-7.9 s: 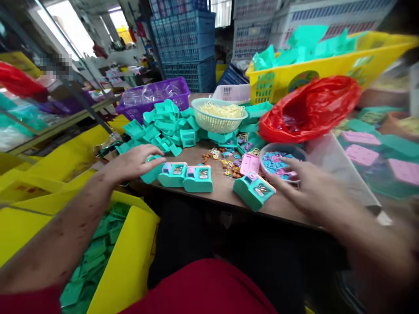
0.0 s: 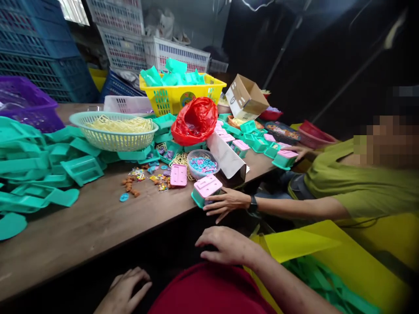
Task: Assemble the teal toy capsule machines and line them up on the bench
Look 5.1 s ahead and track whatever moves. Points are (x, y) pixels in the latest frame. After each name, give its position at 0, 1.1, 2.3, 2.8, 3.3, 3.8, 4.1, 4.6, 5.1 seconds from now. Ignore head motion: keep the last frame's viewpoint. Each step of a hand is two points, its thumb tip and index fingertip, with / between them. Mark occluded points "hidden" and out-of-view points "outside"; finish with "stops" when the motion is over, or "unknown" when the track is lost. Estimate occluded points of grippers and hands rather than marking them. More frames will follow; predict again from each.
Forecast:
teal capsule machine with pink lid: (206, 191) (204, 188) (177, 198) (169, 206) (183, 209) (197, 205) (239, 184) hidden hidden
teal capsule machine with pink lid and open front: hidden hidden (214, 193) (214, 193) (214, 193) (214, 193) (214, 193) (204, 186) (174, 206)
left hand: (149, 286)/(151, 285) (205, 199)/(193, 176) (181, 211)/(164, 186) (155, 194)/(159, 195) (175, 197)/(170, 196) (167, 195)/(175, 199) (178, 198)/(174, 197) (202, 191)/(195, 174) (165, 199)/(156, 204)
right hand: (201, 259)/(194, 249) (235, 249)/(226, 238) (215, 227)/(211, 216) (210, 234)/(205, 230) (201, 226)/(193, 207) (210, 206)/(203, 208) (251, 191)/(226, 192) (219, 199)/(218, 188) (186, 216)/(184, 195)

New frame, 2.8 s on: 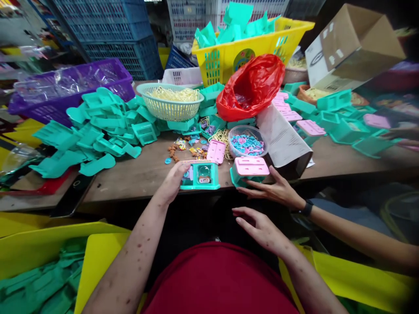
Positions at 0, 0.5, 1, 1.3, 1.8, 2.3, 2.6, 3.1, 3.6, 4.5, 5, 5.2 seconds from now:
teal capsule machine with pink lid: (200, 176) (212, 183) (228, 184) (292, 175) hidden hidden hidden hidden hidden hidden hidden hidden
teal capsule machine with pink lid and open front: (250, 173) (250, 173) (250, 173) (250, 173) (241, 166) (203, 177) (188, 171) stops
small brown toy figure: hidden hidden hidden hidden hidden hidden hidden hidden hidden (171, 158) (188, 165) (196, 168)
left hand: (189, 161)/(194, 164) (206, 168)/(203, 167) (198, 164)/(206, 171) (209, 171)/(206, 169) (237, 172)/(233, 152) (197, 169)/(190, 171) (181, 162)/(178, 167) (163, 157)/(162, 163) (165, 165)/(164, 168) (178, 159)/(176, 155) (192, 159)/(192, 165) (167, 153)/(167, 158)
right hand: (237, 217)/(232, 211) (227, 206)/(224, 185) (243, 189)/(234, 189) (311, 189)/(269, 180) (257, 185)/(259, 174) (214, 190)/(216, 171) (202, 178)/(199, 165) (236, 148)/(237, 142) (239, 146)/(240, 143) (216, 150)/(212, 148) (204, 151)/(201, 149) (211, 157)/(209, 155)

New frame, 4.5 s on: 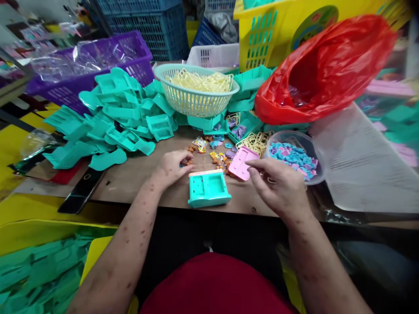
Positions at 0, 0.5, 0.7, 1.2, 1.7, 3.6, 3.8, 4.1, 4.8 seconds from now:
small brown toy figure: (187, 161) (207, 176) (217, 183) stops
small lilac plastic insert: hidden hidden hidden hidden hidden hidden (234, 115) (193, 177) (183, 179)
left hand: (196, 168)/(193, 161) (217, 182)/(215, 187) (183, 165)/(183, 169) (190, 171)/(188, 172) (189, 181)/(187, 182) (192, 206)/(187, 167) (177, 177)/(174, 160) (192, 187)/(189, 168) (184, 189)/(191, 169)
right hand: (253, 172)/(246, 167) (231, 165)/(227, 161) (241, 176)/(238, 172) (287, 184)/(282, 177) (279, 161)/(276, 150) (230, 112)/(232, 118) (236, 117)/(231, 120) (197, 186)/(193, 187) (210, 201)/(212, 174)

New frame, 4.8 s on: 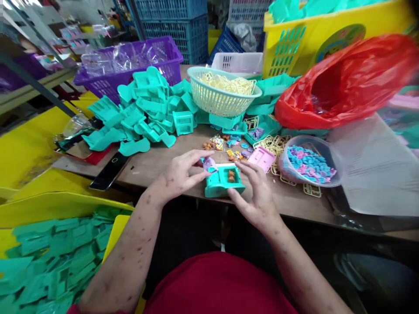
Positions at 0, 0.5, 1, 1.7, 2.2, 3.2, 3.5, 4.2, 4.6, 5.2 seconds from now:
small lilac plastic insert: (209, 164) (214, 178) (214, 176) (215, 173) (216, 174) (211, 174) (212, 172) (212, 176) (210, 174) (209, 173)
left hand: (210, 173)/(217, 156) (213, 177)/(220, 177) (216, 169)/(216, 177) (221, 175)/(223, 171) (213, 166)/(216, 165) (213, 167)/(213, 163) (220, 171)/(216, 164) (222, 170)/(217, 167) (213, 165)/(209, 162) (203, 182)/(210, 169)
right hand: (231, 187)/(236, 163) (221, 194)/(224, 168) (222, 193)/(225, 170) (222, 192)/(226, 169) (223, 193)/(221, 169) (222, 192)/(224, 166) (222, 192)/(236, 164) (228, 194)/(237, 172) (225, 197)/(245, 170) (224, 197)/(241, 173)

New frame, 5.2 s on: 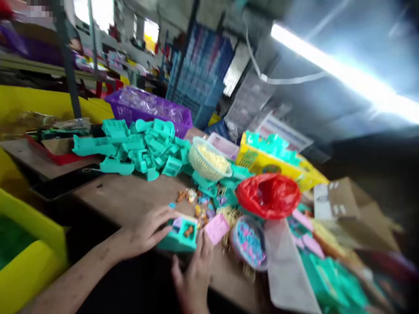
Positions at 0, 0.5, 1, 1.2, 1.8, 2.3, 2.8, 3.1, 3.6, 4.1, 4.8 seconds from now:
teal capsule machine with pink lid and open front: (179, 234) (181, 230) (180, 236) (184, 232) (180, 234) (183, 234) (181, 228) (184, 229) (184, 230) (184, 233) (196, 237)
small brown toy figure: (189, 231) (191, 229) (189, 232) (191, 225) hidden hidden (188, 224) hidden hidden hidden (203, 232)
small lilac plastic insert: (177, 223) (179, 220) (176, 225) (177, 228) (177, 229) (177, 229) (175, 223) (180, 223) (180, 223) (171, 212) (158, 195)
left hand: (170, 231)/(180, 220) (167, 227)/(176, 211) (177, 225)/(185, 223) (171, 234)/(185, 232) (172, 236)/(173, 239) (175, 240)/(181, 237) (181, 231)/(173, 224) (184, 231)/(176, 223) (183, 231)/(178, 224) (188, 230)/(179, 231) (169, 185)/(159, 191)
right hand: (179, 255)/(203, 233) (186, 254)/(206, 231) (171, 252)/(203, 219) (180, 245)/(203, 218) (165, 248)/(199, 218) (165, 247)/(201, 218) (164, 245)/(203, 218) (163, 245)/(199, 216) (162, 247)/(187, 215) (160, 247)/(187, 215) (190, 246)/(208, 219)

